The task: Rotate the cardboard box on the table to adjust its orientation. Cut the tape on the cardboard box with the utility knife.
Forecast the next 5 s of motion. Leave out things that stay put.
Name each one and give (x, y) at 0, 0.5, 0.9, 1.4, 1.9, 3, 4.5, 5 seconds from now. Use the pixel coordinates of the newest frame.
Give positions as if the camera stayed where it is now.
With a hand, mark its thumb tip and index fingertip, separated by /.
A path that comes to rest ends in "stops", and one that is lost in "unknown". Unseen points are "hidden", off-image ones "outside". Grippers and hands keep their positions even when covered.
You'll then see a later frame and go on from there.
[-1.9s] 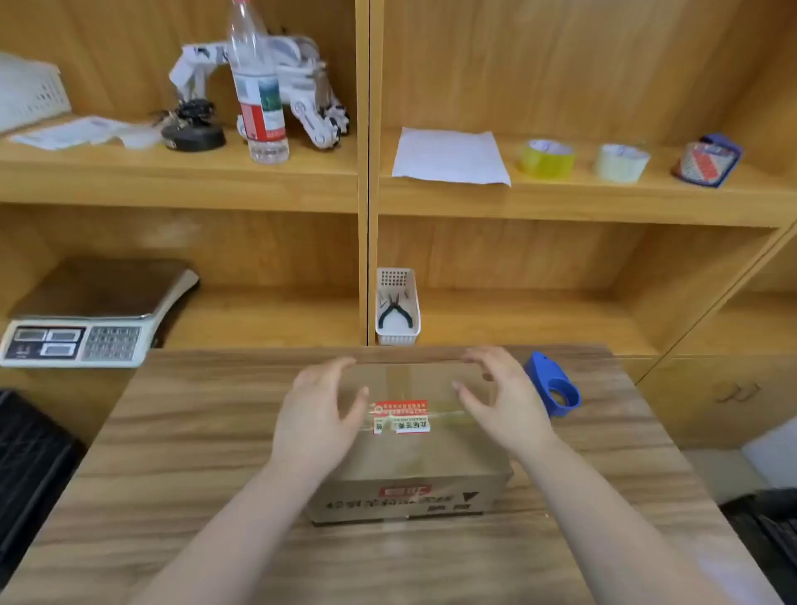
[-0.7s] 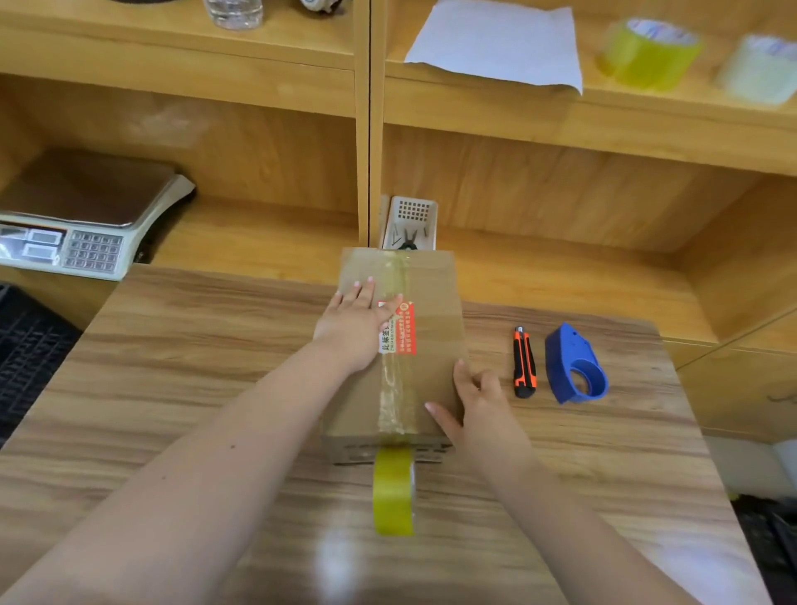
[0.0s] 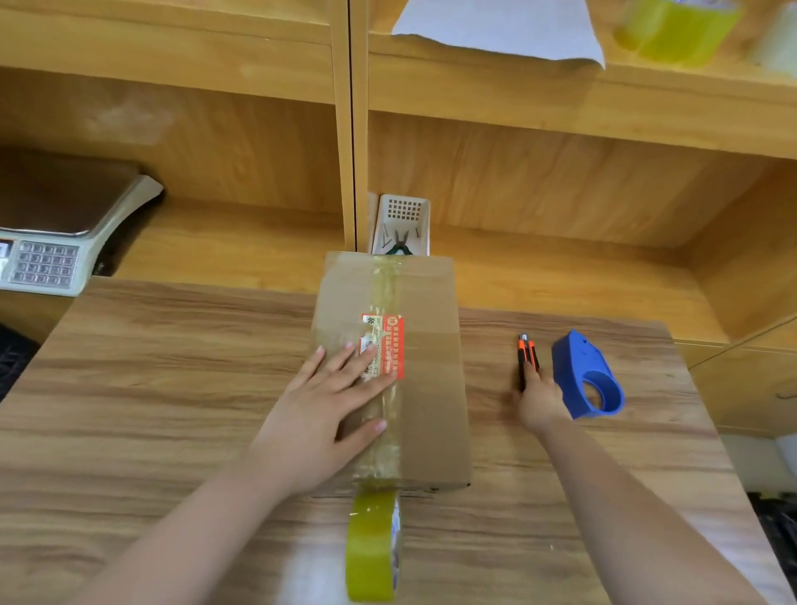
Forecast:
yellow tape roll: (374, 546) (374, 546) (374, 546) (374, 546) (374, 546) (365, 580) outside outside
orange and black utility knife: (528, 364) (511, 409) (519, 425) (528, 425) (510, 556) outside outside outside
left hand: (383, 416)/(395, 366) (384, 420)/(397, 370) (385, 421)/(396, 370) (389, 425)/(402, 379) (360, 474)/(375, 442) (385, 573)/(374, 573) outside/(366, 604) outside
right hand: (522, 395)/(525, 360) (510, 437)/(520, 402) (503, 439)/(516, 440) (517, 444)/(503, 413) (513, 547)/(496, 510) (488, 574)/(489, 569) (462, 591)/(495, 546) (470, 594)/(511, 567)

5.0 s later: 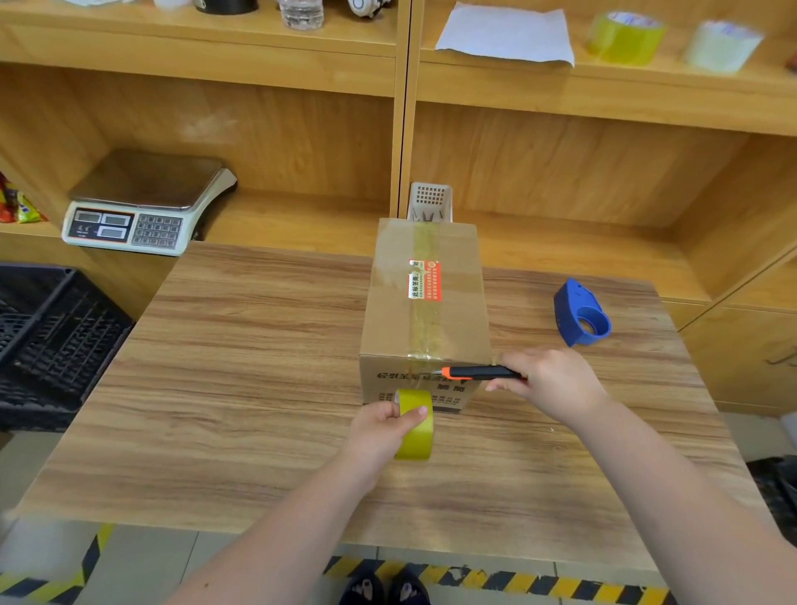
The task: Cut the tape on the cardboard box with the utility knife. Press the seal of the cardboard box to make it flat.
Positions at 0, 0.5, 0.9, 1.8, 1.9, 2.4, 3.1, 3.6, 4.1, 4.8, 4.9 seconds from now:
yellow tape roll: (413, 424) (393, 443) (391, 450) stops
orange and black utility knife: (488, 373) (528, 403) (565, 403) (512, 436) stops
left hand: (426, 409)/(413, 431) (415, 460)/(400, 462) (408, 476)/(399, 466) (397, 324)/(407, 304) (402, 320)/(410, 298) (425, 369)/(422, 325) (409, 378)/(424, 321) (422, 360)/(429, 320) (425, 365)/(428, 319) (419, 411)/(417, 383) (418, 449)/(417, 423)
right hand: (490, 383)/(516, 377) (529, 425)/(543, 428) (568, 423)/(573, 443) (515, 413)/(529, 435) (515, 377)/(527, 386) (423, 368)/(437, 326) (437, 376)/(437, 321) (432, 363)/(433, 321) (427, 365)/(430, 317) (457, 397)/(456, 367) (457, 429)/(454, 403)

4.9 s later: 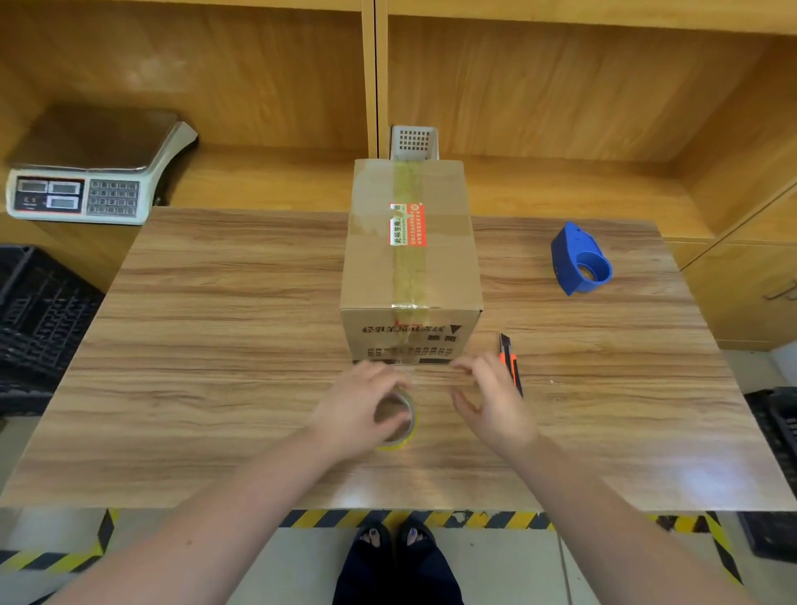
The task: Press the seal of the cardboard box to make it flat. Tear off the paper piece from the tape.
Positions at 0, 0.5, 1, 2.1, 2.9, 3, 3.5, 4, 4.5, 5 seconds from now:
yellow tape roll: (389, 418) (390, 407) (399, 389) (401, 236) outside outside outside outside outside outside
left hand: (412, 414)/(410, 387) (416, 426)/(399, 435) (412, 404)/(409, 403) (406, 231)/(402, 238) outside outside outside outside outside unknown
right hand: (454, 390)/(449, 363) (416, 428)/(412, 393) (413, 395)/(410, 373) (421, 196)/(414, 195) outside outside outside unknown

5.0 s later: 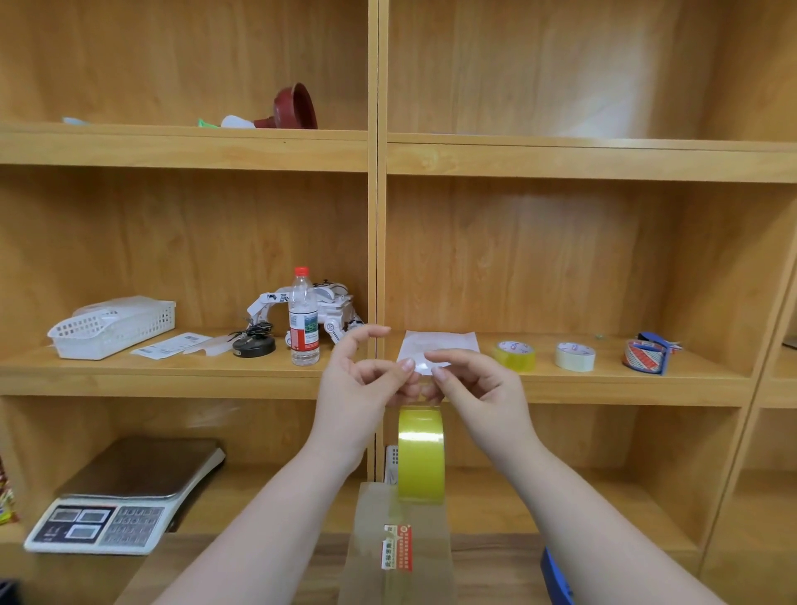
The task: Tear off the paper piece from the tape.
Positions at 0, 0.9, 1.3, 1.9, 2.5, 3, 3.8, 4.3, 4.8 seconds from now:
yellow tape roll: (421, 454) (426, 444) (435, 451) (427, 455) (427, 463) (431, 444) (421, 456) (421, 477) (493, 496)
left hand: (411, 363)/(392, 337) (413, 366)/(407, 350) (413, 377)/(414, 369) (412, 377)/(415, 379) (390, 384)/(391, 397) (440, 396)/(427, 414) (429, 460)/(417, 459) (431, 490)/(420, 490) (500, 512)/(495, 504)
right hand: (435, 373)/(426, 356) (430, 374)/(429, 362) (434, 378)/(434, 376) (437, 380)/(436, 388) (417, 381)/(424, 390) (424, 368)/(427, 374) (422, 431)/(431, 424) (436, 464)/(434, 467) (505, 485)/(494, 499)

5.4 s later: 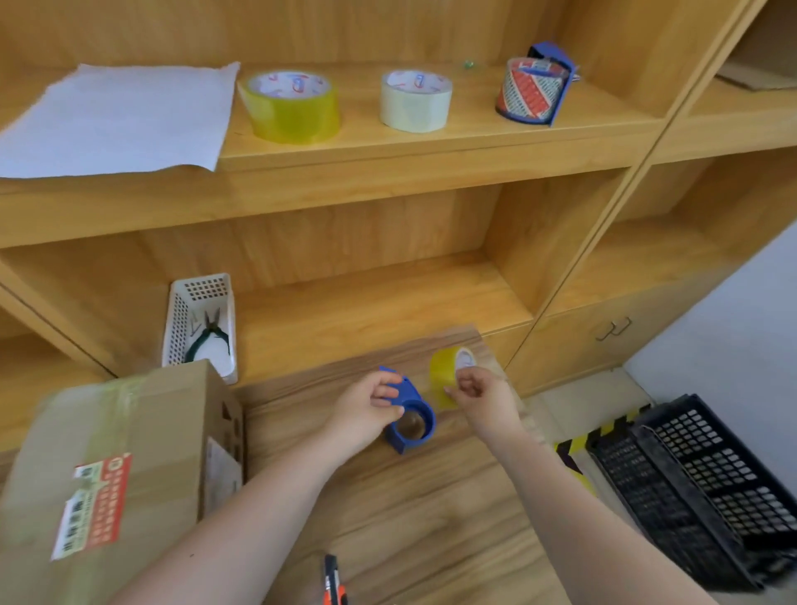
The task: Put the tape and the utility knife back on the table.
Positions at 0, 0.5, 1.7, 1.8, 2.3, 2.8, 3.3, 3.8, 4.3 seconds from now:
yellow tape roll: (452, 374) (466, 392) stops
orange and black utility knife: (334, 589) (334, 589) (341, 604) (345, 561) (325, 427) (178, 373) (150, 374) (248, 333) (340, 393)
left hand: (399, 411)/(400, 384) (355, 474)/(356, 447) (334, 569)/(344, 573) (332, 539)/(345, 532) (289, 406)/(310, 385) (84, 312)/(110, 285) (45, 303)/(90, 289) (191, 300)/(217, 288) (324, 385)/(327, 380)
right hand: (447, 390)/(452, 388) (470, 413)/(458, 396) (337, 598)/(349, 580) (340, 567)/(354, 546) (301, 407)/(284, 411) (50, 368)/(43, 292) (33, 442)/(19, 291) (218, 434)/(239, 375) (346, 442)/(349, 439)

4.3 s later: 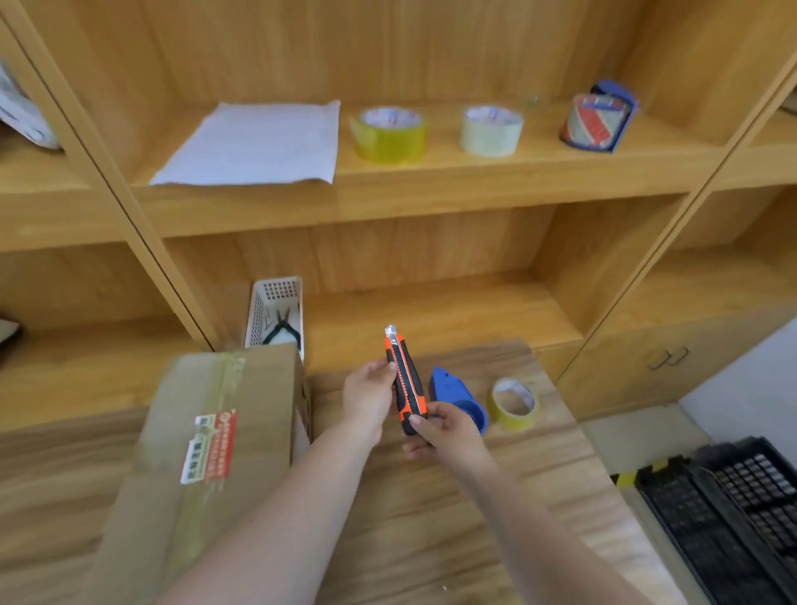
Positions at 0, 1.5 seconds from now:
orange and black utility knife: (406, 380) (415, 418)
left hand: (395, 370)/(396, 366) (402, 406)/(400, 409)
right hand: (411, 422)/(413, 421) (414, 437)/(418, 458)

